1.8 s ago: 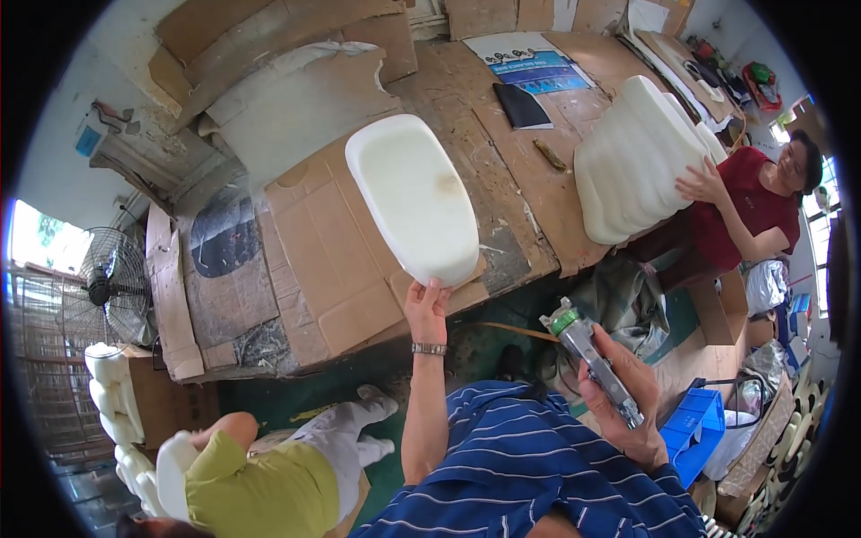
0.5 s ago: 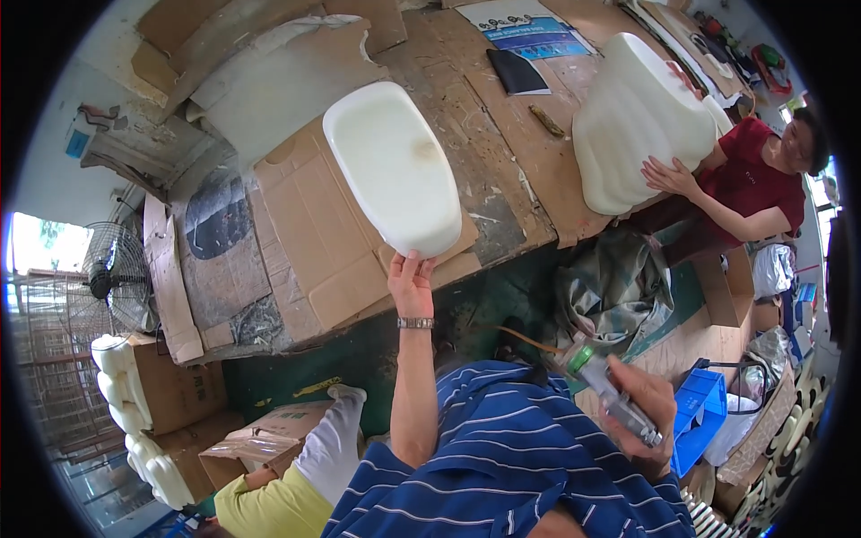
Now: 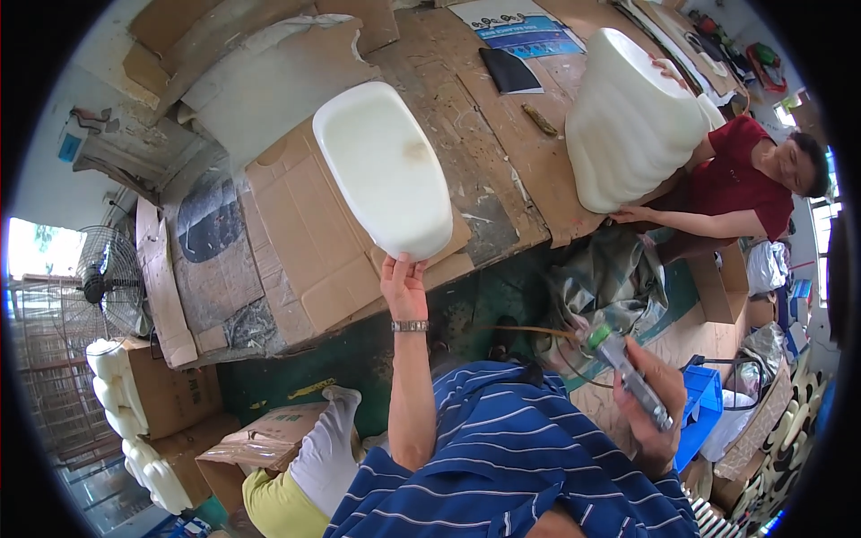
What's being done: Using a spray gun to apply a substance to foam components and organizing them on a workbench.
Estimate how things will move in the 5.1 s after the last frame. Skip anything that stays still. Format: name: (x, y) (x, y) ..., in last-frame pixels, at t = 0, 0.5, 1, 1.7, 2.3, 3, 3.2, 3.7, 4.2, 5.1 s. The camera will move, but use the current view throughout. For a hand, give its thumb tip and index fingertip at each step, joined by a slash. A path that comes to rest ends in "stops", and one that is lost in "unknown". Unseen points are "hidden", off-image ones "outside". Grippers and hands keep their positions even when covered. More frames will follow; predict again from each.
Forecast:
metal spray gun with green collar: (626, 373) (626, 355) (618, 367) (551, 355) (550, 361) (567, 357) (564, 365) (592, 327) (559, 344) (577, 350)
white foam cushion with brown stain: (383, 171) (376, 172) (360, 178) (212, 283) (237, 283) stops
white foam cushion: hidden hidden hidden (338, 179) (364, 176) (372, 171) (397, 162) (423, 174) (396, 162) (386, 167)
left hand: (402, 254)/(400, 246) (399, 252)/(397, 246) (396, 255)/(390, 251) (234, 318)/(236, 310) (419, 245)/(405, 241) (413, 250)/(399, 247) (413, 252)/(400, 242) (389, 240)/(393, 237) (395, 248)/(397, 240) (401, 247)/(399, 243)
right hand: (617, 392)/(629, 340) (610, 373)/(628, 318) (602, 380)/(620, 327) (543, 377)/(552, 315) (546, 385)/(551, 325) (562, 384)/(563, 326) (565, 396)/(566, 325) (586, 336)/(599, 322) (566, 373)/(566, 310) (574, 376)/(574, 324)

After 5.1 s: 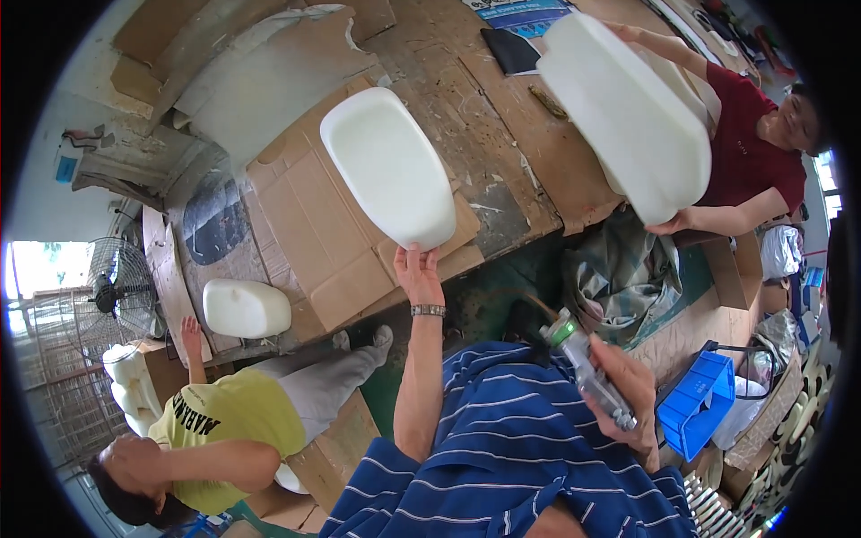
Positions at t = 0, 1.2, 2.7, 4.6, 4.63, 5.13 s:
metal spray gun with green collar: (588, 369) (576, 343) (606, 317) (588, 359) (589, 360) (593, 385)
white foam cushion: (389, 169) (282, 185) (230, 324) stops
left hand: (411, 245)/(409, 240) (337, 254)/(334, 235) (419, 244)/(417, 241) (422, 248)/(423, 245) stops
right hand: (584, 393)/(586, 344) (570, 360)/(577, 310) (600, 332)/(603, 300) (582, 383)/(583, 335) (583, 384)/(585, 336) (598, 396)/(599, 348)

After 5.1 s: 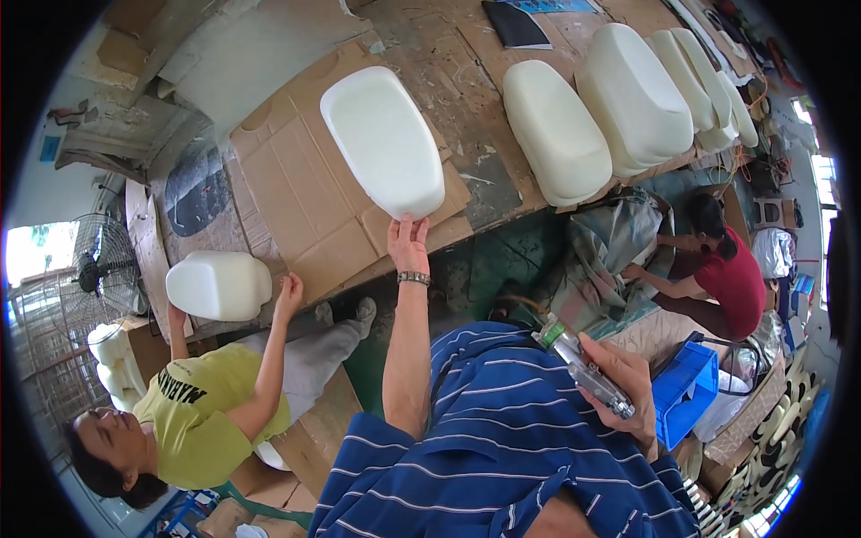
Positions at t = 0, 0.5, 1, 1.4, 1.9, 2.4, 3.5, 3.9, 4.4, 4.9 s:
metal spray gun with green collar: (584, 366) (597, 316) (554, 310) (537, 310) (548, 305) (548, 303) (545, 323) (568, 328) (575, 348) (584, 306)
white foam cushion: (383, 143) (384, 141) (305, 171) (201, 288) stops
left hand: (404, 215)/(404, 209) (403, 214)/(400, 206) (340, 233)/(328, 215) (309, 237)/(304, 223) (415, 199)/(398, 209) (403, 202)/(402, 204) (406, 218)/(395, 212) (405, 221)/(393, 212) (405, 231)/(390, 214) (401, 221)/(393, 208)
right hand: (588, 378)/(592, 326) (588, 336)/(603, 281) (552, 328)/(555, 275) (537, 326)/(536, 272) (548, 323)/(546, 273) (548, 321)/(546, 270) (544, 342)/(544, 289) (562, 350)/(561, 297) (576, 365)/(571, 314) (577, 326)/(585, 271)

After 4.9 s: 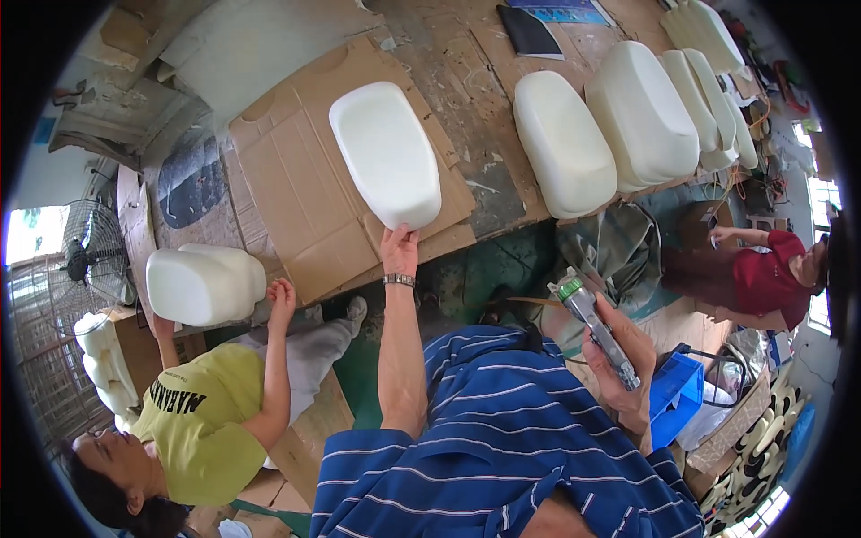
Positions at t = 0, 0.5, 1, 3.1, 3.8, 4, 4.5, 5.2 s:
metal spray gun with green collar: (596, 330) (544, 302) (492, 165) (493, 144) (493, 144) (493, 144) (493, 144) hidden
white foam cushion: (385, 156) (298, 203) (185, 226) (185, 246) hidden hidden hidden hidden
short stack of white foam cushions: (564, 144) (564, 144) (564, 144) (396, 156) (381, 155) (381, 155) (381, 155) hidden
tall stack of white foam cushions: (642, 116) (642, 116) (642, 116) (642, 116) (653, 114) (657, 128) (648, 181) (409, 128)
left hand: (404, 226)/(396, 211) (336, 266)/(330, 254) (253, 278)/(247, 258) (428, 292)/(425, 284) (583, 95)/(583, 114) (586, 96)/(599, 117) (559, 127)/(584, 142) (345, 187)/(361, 176)
right hand: (587, 347)/(599, 296) (541, 320)/(547, 267) (494, 185)/(505, 148) (399, 153)/(430, 129) (676, 139)/(696, 141) (690, 171)/(709, 171) (721, 231)/(722, 226) (415, 40)/outside

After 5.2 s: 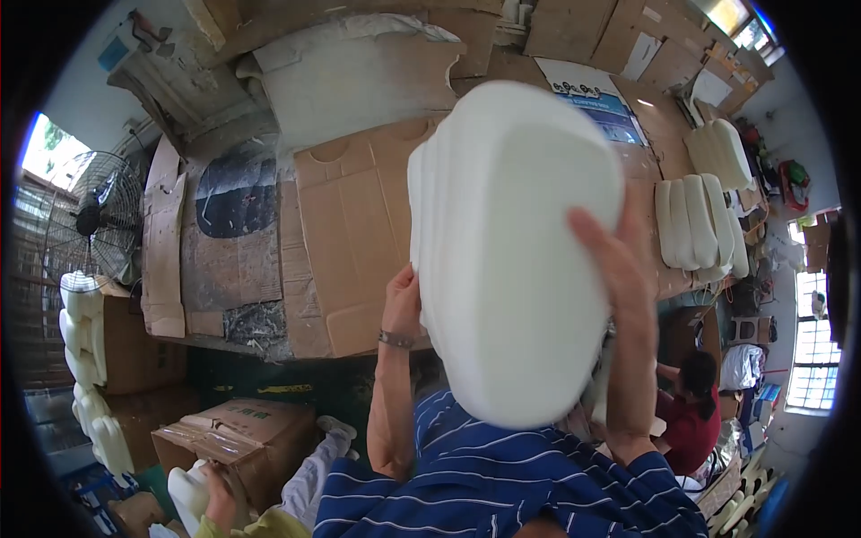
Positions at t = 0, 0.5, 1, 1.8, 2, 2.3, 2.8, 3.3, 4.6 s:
metal spray gun with green collar: hidden hidden (526, 247) (538, 237) (540, 259) (556, 282) (649, 465) (667, 463) (677, 495)
tall stack of white foam cushions: (518, 253) (473, 253) (514, 251) (515, 273) (514, 280) (515, 278) (492, 269) (510, 268) (515, 266)
left hand: (417, 269)/(428, 261) (418, 334)/(391, 286) (431, 354)/(406, 316) (376, 265)/(368, 244) (399, 334)/(394, 304) (428, 357)/(423, 330) (409, 347)/(414, 323) (425, 351)/(425, 325) (439, 358)/(436, 329)
right hand: (571, 209)/(592, 164) (513, 221)/(535, 183) (521, 276)/(527, 263) (497, 292)/(519, 255) (499, 302)/(521, 268) (522, 318)/(542, 287) (622, 460)/(644, 441) (628, 475)/(669, 429) (637, 493)/(685, 458)

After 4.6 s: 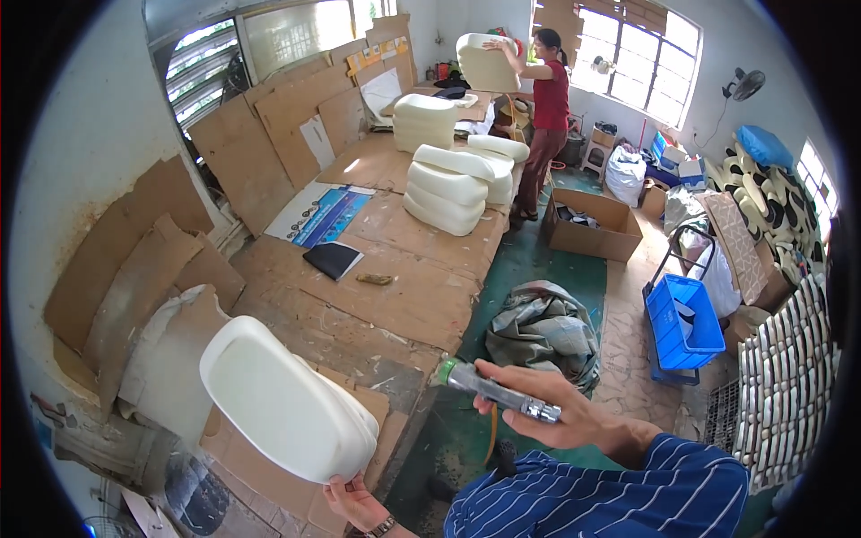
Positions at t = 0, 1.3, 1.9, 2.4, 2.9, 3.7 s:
metal spray gun with green collar: (495, 390) (494, 409) (470, 466) (494, 460) (525, 463) (512, 330)
left hand: (329, 479)/(326, 465) (351, 460)/(341, 459) (343, 466)/(335, 465) (339, 468)/(333, 467) (340, 471)/(334, 469) (324, 480)/(328, 471)
right hand: (511, 414)/(478, 359) (498, 432)/(471, 383) (477, 478)/(444, 433) (505, 470)/(471, 432) (536, 477)/(502, 441) (511, 344)/(506, 309)

